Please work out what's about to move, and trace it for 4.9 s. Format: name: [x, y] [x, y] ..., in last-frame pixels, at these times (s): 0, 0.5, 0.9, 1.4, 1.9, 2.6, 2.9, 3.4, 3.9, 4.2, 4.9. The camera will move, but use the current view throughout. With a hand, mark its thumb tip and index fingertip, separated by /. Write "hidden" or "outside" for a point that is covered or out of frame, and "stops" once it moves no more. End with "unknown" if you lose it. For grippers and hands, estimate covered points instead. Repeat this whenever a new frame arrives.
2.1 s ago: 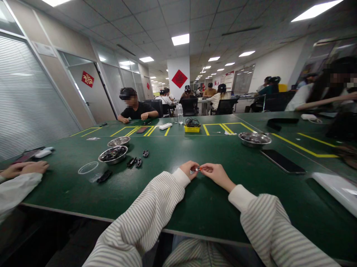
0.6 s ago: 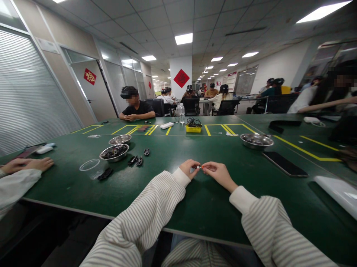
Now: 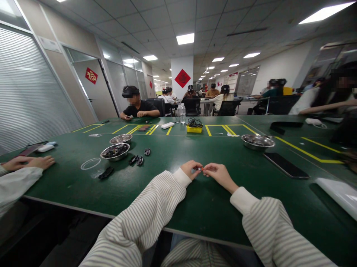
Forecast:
small black and silver connector: [199, 169] hidden hidden hidden [166, 156] [180, 161] [186, 164] [197, 170] [198, 170] hidden hidden
left hand: [201, 172]/[202, 168] [182, 160]/[184, 159] [171, 157]/[172, 156] [170, 157]/[170, 154] [196, 172]/[198, 169] [167, 157]/[166, 155] [186, 166]/[187, 160] [198, 174]/[200, 169] [200, 173]/[201, 170] [200, 172]/[201, 171] [172, 157]/[172, 154]

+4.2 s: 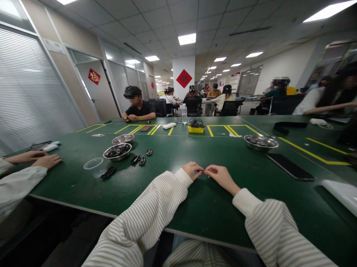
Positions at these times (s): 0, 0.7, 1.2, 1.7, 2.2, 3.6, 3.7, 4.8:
small black and silver connector: hidden hidden hidden [171, 156] [171, 156] [199, 170] stops
left hand: [202, 173]/[203, 171] [174, 158]/[174, 154] [178, 160]/[179, 158] [204, 177]/[207, 175] [171, 157]/[170, 155] [201, 174]/[201, 171] stops

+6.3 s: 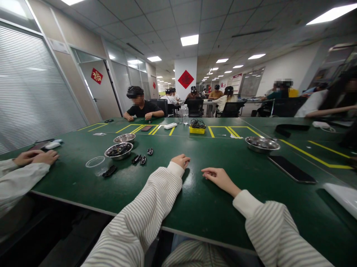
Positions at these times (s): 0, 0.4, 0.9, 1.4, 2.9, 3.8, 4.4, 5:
small black and silver connector: hidden hidden hidden [166, 156] [200, 171] stops
left hand: [188, 163]/[190, 161] [172, 157]/[174, 156] [169, 157]/[167, 154] [190, 168]/[188, 165] [200, 175]/[202, 171] [202, 175]/[203, 172] stops

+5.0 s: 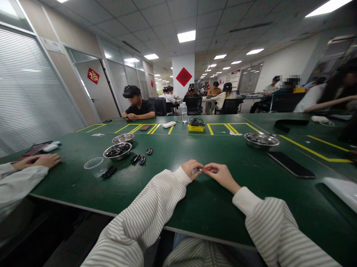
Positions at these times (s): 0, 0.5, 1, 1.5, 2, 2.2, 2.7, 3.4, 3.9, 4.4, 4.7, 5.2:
small black and silver connector: [200, 170] hidden hidden hidden [167, 156] [167, 156] [178, 161] [200, 170] [200, 169] [200, 170] hidden hidden
left hand: [203, 172]/[203, 169] [191, 163]/[193, 162] [172, 157]/[174, 155] [172, 157]/[173, 155] [201, 176]/[202, 170] [200, 174]/[202, 169] [171, 158]/[171, 155] [200, 174]/[202, 167] [200, 173]/[202, 167] [202, 172]/[203, 169] [198, 169]/[200, 167] [176, 158]/[177, 157]

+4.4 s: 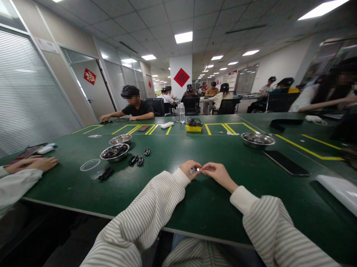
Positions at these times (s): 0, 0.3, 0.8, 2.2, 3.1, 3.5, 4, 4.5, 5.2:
small black and silver connector: [197, 170] hidden hidden [166, 156] [195, 171] [197, 170] [196, 169] [198, 170] hidden
small orange cap: [201, 170] hidden hidden hidden [203, 171] [202, 171] [202, 170] [203, 170] [185, 161]
left hand: [200, 172]/[201, 169] [196, 169]/[198, 167] [173, 158]/[175, 157] [201, 177]/[205, 171] [197, 173]/[195, 171] [200, 173]/[199, 171] [199, 172]/[199, 170] [200, 174]/[202, 168] [173, 158]/[174, 157]

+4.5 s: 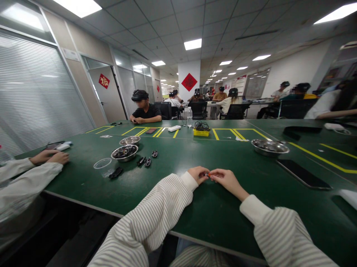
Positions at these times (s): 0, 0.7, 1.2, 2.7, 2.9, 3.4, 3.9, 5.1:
small black and silver connector: [206, 175] hidden hidden [192, 166] [204, 175] [205, 175] [205, 176] hidden
small orange cap: [210, 175] [192, 165] [181, 160] [208, 178] [208, 176] [209, 176] [209, 176] [180, 159]
left hand: [208, 179]/[209, 173] [180, 161]/[181, 160] [178, 161]/[177, 156] [191, 168]/[191, 165] [204, 177]/[204, 174] [206, 178]/[206, 175] [207, 179]/[207, 176] [177, 160]/[178, 156]

